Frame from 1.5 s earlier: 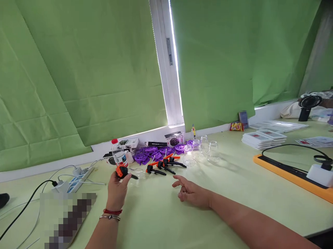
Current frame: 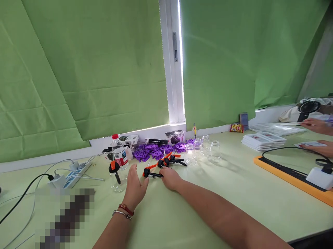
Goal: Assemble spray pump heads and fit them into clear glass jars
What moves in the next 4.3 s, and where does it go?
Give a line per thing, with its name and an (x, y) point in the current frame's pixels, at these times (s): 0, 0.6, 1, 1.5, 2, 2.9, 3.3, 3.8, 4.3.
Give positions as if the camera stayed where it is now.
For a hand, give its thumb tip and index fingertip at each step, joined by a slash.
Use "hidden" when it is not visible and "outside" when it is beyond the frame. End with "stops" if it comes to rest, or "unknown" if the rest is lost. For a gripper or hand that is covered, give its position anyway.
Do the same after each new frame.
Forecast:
black and orange spray pump head: (150, 173) (152, 182) (148, 179) (147, 179) (142, 172) (155, 181) (157, 184) stops
clear glass jar: (190, 158) (190, 158) (192, 157) (192, 158) (180, 159) (179, 177) (178, 179) stops
left hand: (147, 177)/(139, 164) (153, 173)/(152, 179) (146, 170)/(146, 178) (146, 172)/(146, 177) (139, 167)/(141, 170) (152, 173)/(155, 180) (155, 176)/(159, 181) (154, 175)/(157, 186) (156, 176)/(159, 185)
right hand: (163, 177)/(160, 177) (167, 185)/(167, 181) (188, 162)/(198, 154) (191, 163)/(198, 153) (186, 162)/(186, 152) (185, 176)/(182, 166) (183, 181)/(179, 169) (184, 186)/(179, 168) (184, 188)/(178, 169)

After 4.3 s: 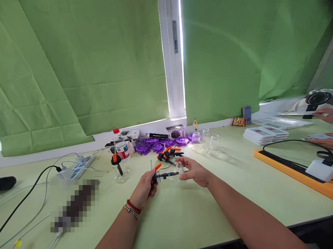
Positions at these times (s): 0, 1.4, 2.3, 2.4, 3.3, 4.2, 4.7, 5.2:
right hand: (181, 179)/(176, 162) (179, 160)/(178, 168) (178, 164)/(175, 167) (178, 163)/(176, 169) (179, 163)/(174, 168) (178, 163)/(175, 170) (177, 176)/(174, 159) (178, 163)/(175, 171)

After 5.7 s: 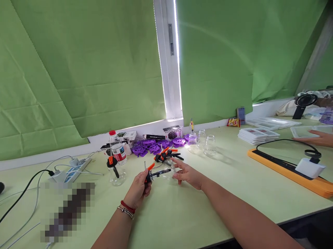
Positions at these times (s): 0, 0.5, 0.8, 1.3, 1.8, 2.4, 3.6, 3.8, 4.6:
right hand: (174, 175)/(171, 159) (173, 167)/(169, 167) (174, 173)/(172, 158) (173, 172)/(171, 160) (174, 168)/(171, 162) (174, 164)/(170, 170) (174, 166)/(168, 167) (174, 171)/(173, 157) (173, 168)/(170, 164)

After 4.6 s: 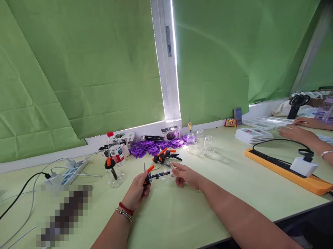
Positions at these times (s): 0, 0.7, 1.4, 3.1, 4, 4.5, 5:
black and orange spray pump head: (150, 178) (150, 178) (149, 179) (128, 160) stops
clear glass jar: (167, 174) (166, 173) (166, 174) (134, 172) (132, 172) stops
black and orange spray pump head: (158, 159) (158, 159) (158, 159) (157, 162) (152, 175) (151, 177) (149, 176)
clear glass jar: (208, 145) (208, 145) (208, 145) (208, 145) (208, 145) (206, 147) (187, 159)
left hand: (147, 170)/(149, 179) (148, 170)/(148, 179) (148, 171)/(148, 180) (134, 166)/(122, 158) (156, 177)/(152, 173) (156, 181)/(150, 176) (153, 178)/(148, 176)
right hand: (172, 169)/(168, 164) (172, 176)/(169, 160) (170, 173)/(168, 162) (168, 168)/(166, 167) (193, 147)/(198, 142) (202, 153)/(211, 148) (194, 169)/(188, 151)

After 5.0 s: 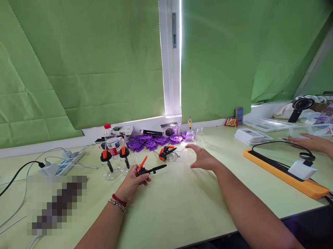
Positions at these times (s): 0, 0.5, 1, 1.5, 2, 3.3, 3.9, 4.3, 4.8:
black and orange spray pump head: (145, 172) (146, 173) (150, 175) (151, 176) (151, 178) (150, 178) (149, 174) (150, 173) (149, 170)
clear glass jar: (185, 157) (176, 167) (172, 172) (170, 174) (169, 175) (168, 175) (166, 170) (167, 169) (167, 168)
left hand: (149, 174)/(144, 171) (151, 176)/(146, 172) (153, 178)/(148, 175) (155, 179)/(150, 176) (148, 169)/(151, 175) (149, 169)/(149, 177) (146, 167)/(147, 175) (150, 171)/(152, 171) (152, 176)/(148, 166)
right hand: (192, 166)/(186, 148) (184, 177)/(175, 158) (178, 183)/(169, 163) (176, 185)/(167, 164) (175, 186)/(167, 165) (169, 171)/(167, 164) (173, 177)/(168, 157) (173, 172)/(170, 157) (173, 168)/(170, 157)

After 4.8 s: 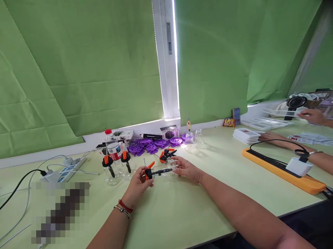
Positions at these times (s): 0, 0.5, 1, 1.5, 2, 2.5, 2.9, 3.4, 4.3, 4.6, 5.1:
right hand: (174, 170)/(171, 159) (174, 166)/(171, 161) (174, 163)/(171, 164) (175, 174)/(171, 156) (174, 167)/(170, 161) (174, 164)/(175, 172) (175, 161)/(173, 172) (174, 174)/(170, 157) (174, 164)/(170, 167) (174, 164)/(170, 161) (174, 167)/(170, 161)

